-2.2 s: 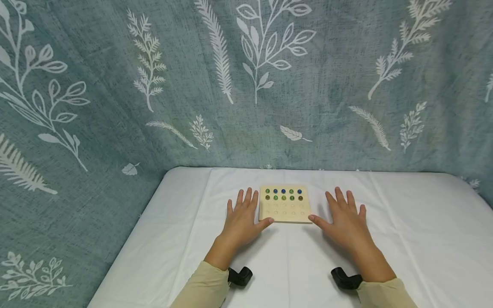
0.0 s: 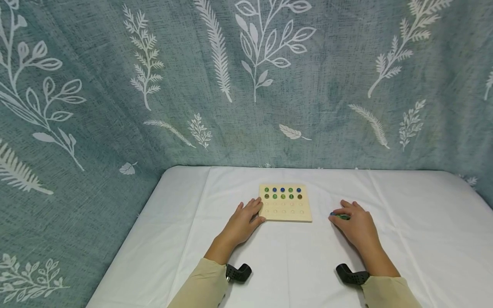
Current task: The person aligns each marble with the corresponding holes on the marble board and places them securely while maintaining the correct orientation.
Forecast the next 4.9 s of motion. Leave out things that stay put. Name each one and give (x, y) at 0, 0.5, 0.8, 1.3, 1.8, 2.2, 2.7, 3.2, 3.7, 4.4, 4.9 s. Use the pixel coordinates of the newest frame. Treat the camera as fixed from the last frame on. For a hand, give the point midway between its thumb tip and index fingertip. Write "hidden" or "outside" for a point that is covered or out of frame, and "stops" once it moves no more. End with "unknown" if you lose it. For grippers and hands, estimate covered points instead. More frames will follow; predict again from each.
blue-green glass marble: (330, 211) (329, 209) (314, 200) (304, 198) (301, 203) stops

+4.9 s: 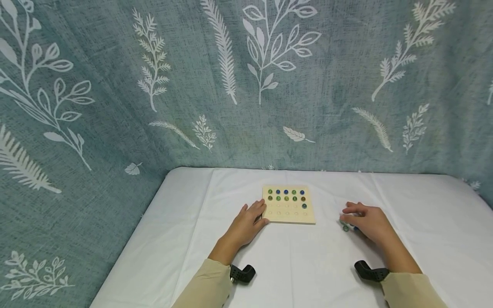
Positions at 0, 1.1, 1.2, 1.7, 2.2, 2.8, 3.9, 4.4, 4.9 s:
green glass marble: (342, 219) (342, 219) (342, 219) (341, 219) (341, 218) (332, 205) (297, 203) stops

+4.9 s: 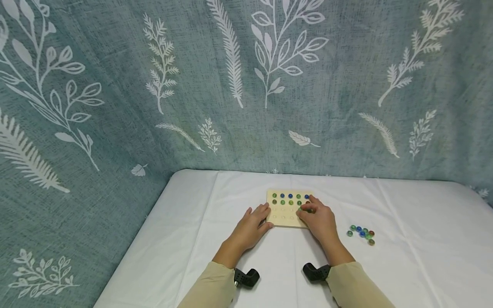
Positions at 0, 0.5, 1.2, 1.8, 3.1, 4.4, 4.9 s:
right hand: (304, 208) (304, 208) (306, 206) (332, 202) (349, 229) (346, 226) (346, 224)

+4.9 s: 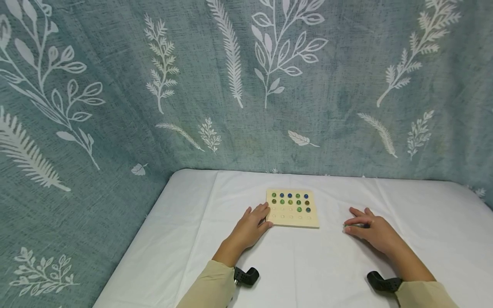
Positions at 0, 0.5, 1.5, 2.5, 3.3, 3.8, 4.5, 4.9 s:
green glass marble: (346, 226) (336, 215) (295, 205) (290, 208) stops
right hand: (345, 223) (334, 212) (299, 202) (294, 206) (296, 203) (309, 200) (358, 214) (355, 224)

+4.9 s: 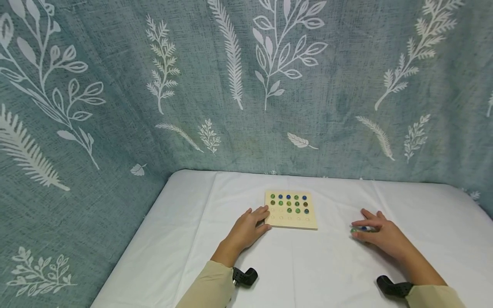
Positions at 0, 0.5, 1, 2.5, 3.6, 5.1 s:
green glass marble: (354, 230) (353, 231) (353, 231) (289, 205) hidden (281, 209)
right hand: (353, 225) (352, 228) (351, 228) (292, 203) unknown

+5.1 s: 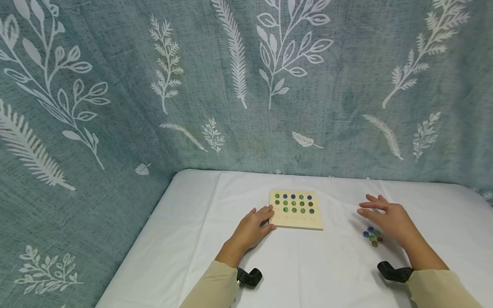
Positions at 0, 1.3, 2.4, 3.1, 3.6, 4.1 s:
blue glass marble: (371, 228) (370, 228) (369, 225) (320, 206) (286, 207) (278, 208)
right hand: (359, 205) (368, 224) (368, 220) (321, 204) (289, 206) (281, 207)

